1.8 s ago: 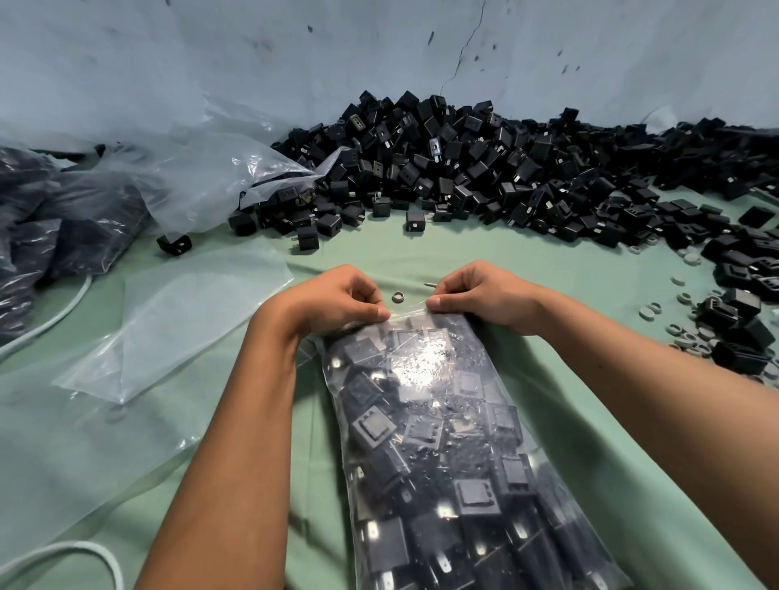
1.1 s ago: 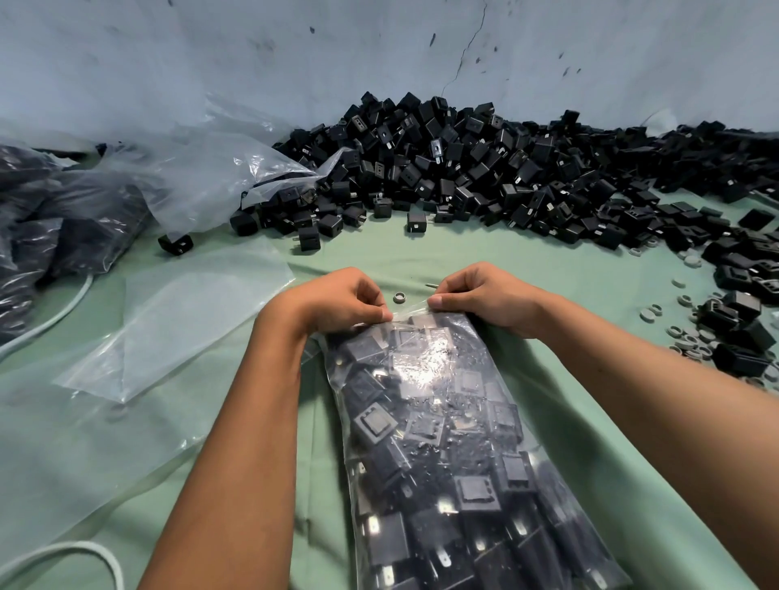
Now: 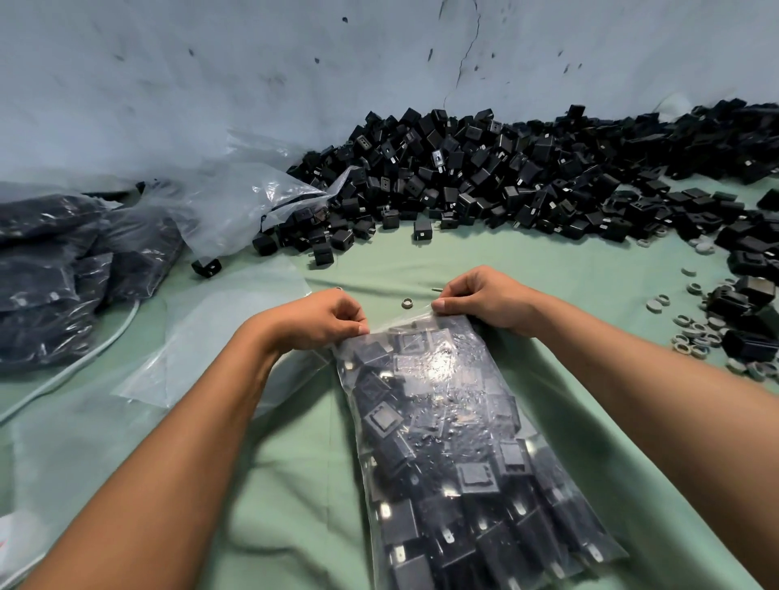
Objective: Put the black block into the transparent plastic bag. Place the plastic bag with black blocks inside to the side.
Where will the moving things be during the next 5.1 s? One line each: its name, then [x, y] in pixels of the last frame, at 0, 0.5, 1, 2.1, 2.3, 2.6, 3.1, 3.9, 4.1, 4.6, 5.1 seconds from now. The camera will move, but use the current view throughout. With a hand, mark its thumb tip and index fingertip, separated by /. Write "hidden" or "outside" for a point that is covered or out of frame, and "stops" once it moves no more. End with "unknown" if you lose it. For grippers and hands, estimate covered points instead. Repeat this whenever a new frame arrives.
clear plastic bag full of black blocks: [453, 450] [453, 448] [453, 449] [435, 423] [429, 425] [418, 412] [292, 312] outside outside stops
transparent zip bag: [219, 335] [219, 335] [219, 335] [219, 335] [219, 335] [219, 335] [219, 335] [219, 335] [219, 335] [261, 353] [421, 296]
left hand: [366, 330]/[361, 342] [341, 337]/[332, 349] [319, 342]/[311, 354] [353, 297]/[343, 309] [357, 295]/[344, 307] [313, 282]/[306, 300] [12, 237]/[47, 270] outside outside [179, 311]/[190, 337] [375, 292]/[369, 293]
right hand: [433, 307]/[438, 315] [445, 307]/[437, 299] [454, 306]/[457, 296] [413, 379]/[404, 323] [394, 377]/[383, 328] [397, 387]/[372, 339] [257, 296]/[280, 288] outside [78, 228]/[99, 243] [236, 303]/[237, 302] [431, 273]/[414, 283]

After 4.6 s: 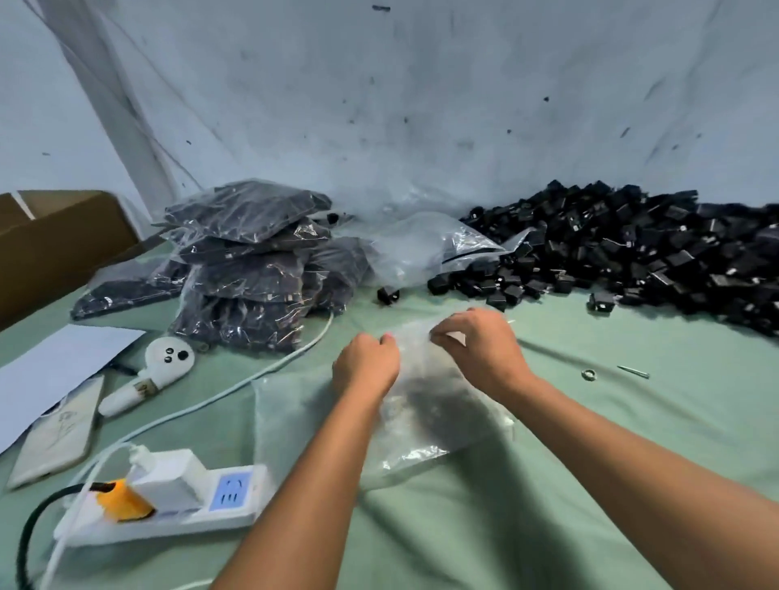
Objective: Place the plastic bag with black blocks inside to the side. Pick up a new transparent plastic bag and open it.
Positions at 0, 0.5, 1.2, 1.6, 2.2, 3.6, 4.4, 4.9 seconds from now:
transparent zip bag: [426, 383] [632, 376] [589, 376] [595, 405] [565, 421] [579, 473] [592, 471] [574, 466]
black charger block: [497, 300] [497, 300] [497, 300] [497, 300] [497, 300] [497, 300] [681, 351] [763, 410]
left hand: [380, 331]/[378, 354] [594, 359]/[587, 359] [668, 362]/[641, 383] [480, 326]/[489, 350] [447, 318]/[490, 347] [547, 399]/[514, 356] [563, 402]/[522, 360] [746, 437]/[670, 413]
right hand: [431, 335]/[430, 334] [643, 352]/[620, 357] [669, 380]/[655, 411] [668, 378]/[656, 368] [709, 415]/[695, 402] [559, 348]/[571, 361] [654, 349]/[657, 335] [730, 400]/[726, 376]

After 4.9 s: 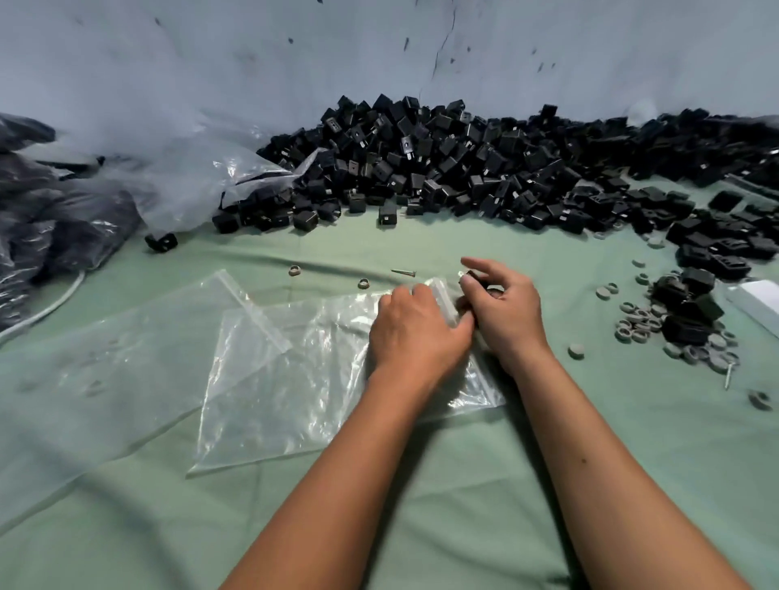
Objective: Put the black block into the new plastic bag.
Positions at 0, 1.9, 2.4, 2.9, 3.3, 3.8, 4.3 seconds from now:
transparent zip bag: [347, 371] [349, 359] [368, 375] [391, 370] [381, 375] [392, 363] [382, 361]
black charger block: [484, 282] hidden [210, 426] hidden hidden hidden hidden
left hand: [469, 307]/[425, 303] [456, 267]/[439, 298] [230, 220]/[244, 252] [269, 244]/[275, 270] [287, 252]/[284, 274] [304, 298]/[280, 277] [289, 304]/[258, 287]

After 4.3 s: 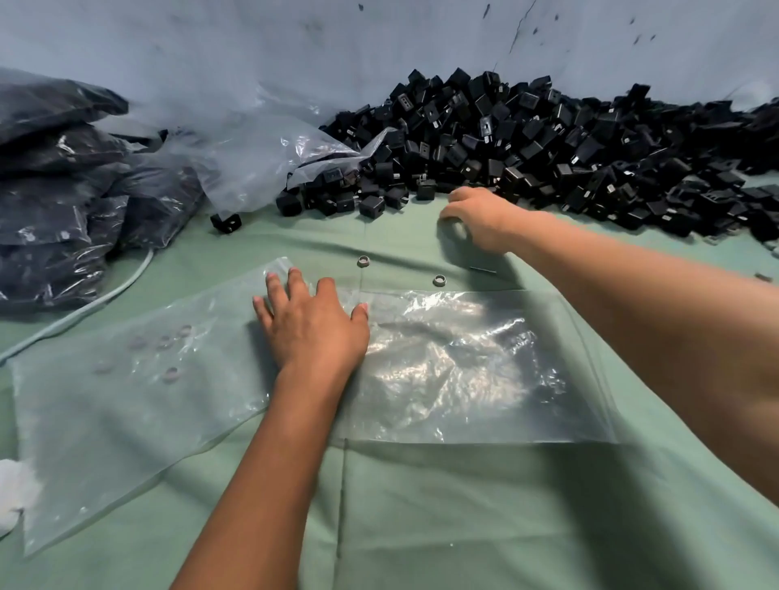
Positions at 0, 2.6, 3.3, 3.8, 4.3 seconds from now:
transparent zip bag: [456, 367] [433, 363] [441, 358] [441, 361] [449, 363]
black charger block: [458, 213] hidden [257, 366] [249, 371] hidden
left hand: [361, 299]/[326, 279] [340, 222]/[346, 257] [204, 277]/[213, 279] [192, 282]/[204, 285] [231, 249]/[255, 269]
right hand: [477, 225]/[446, 215] [299, 385]/[320, 377] [282, 377]/[273, 348] [288, 368]/[285, 360] [279, 396]/[285, 368]

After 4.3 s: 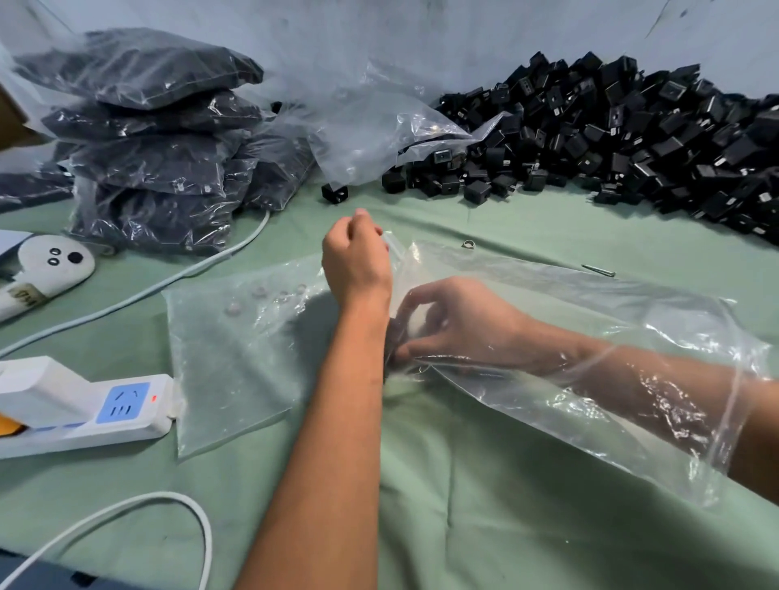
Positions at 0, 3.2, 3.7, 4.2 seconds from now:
transparent zip bag: [572, 359] [500, 333] [502, 327] [504, 324]
left hand: [358, 217]/[378, 239] [682, 281]/[679, 299] [673, 257]/[690, 260] [364, 234]/[369, 249]

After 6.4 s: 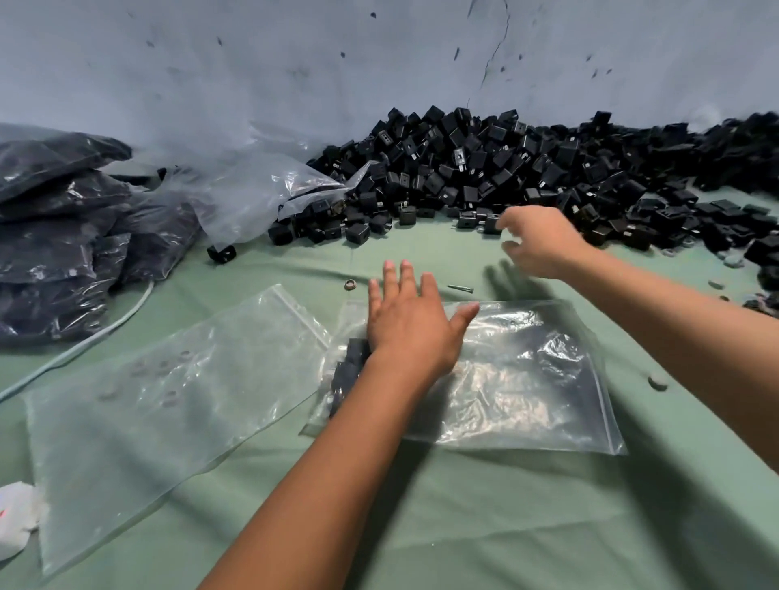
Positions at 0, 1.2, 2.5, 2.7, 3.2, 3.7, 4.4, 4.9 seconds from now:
transparent zip bag: [475, 375] [458, 368] [452, 354] [452, 352] [452, 351] [454, 350] [459, 352] [463, 352]
black charger block: [492, 225] [544, 358] [393, 332] [374, 323] [355, 323] [372, 320] [375, 329] [379, 329]
left hand: [475, 299]/[425, 267] [543, 311]/[561, 307] [349, 304]/[351, 332] [347, 303]/[354, 331] [304, 294]/[322, 305] [328, 303]/[339, 313] [354, 367]/[346, 339] [364, 348]/[343, 330]
right hand: [509, 243]/[502, 229] [543, 357]/[528, 351] [388, 346]/[384, 334] [391, 333]/[375, 326] [386, 336]/[350, 315] [383, 331]/[372, 320] [387, 344]/[371, 321] [387, 347]/[377, 318]

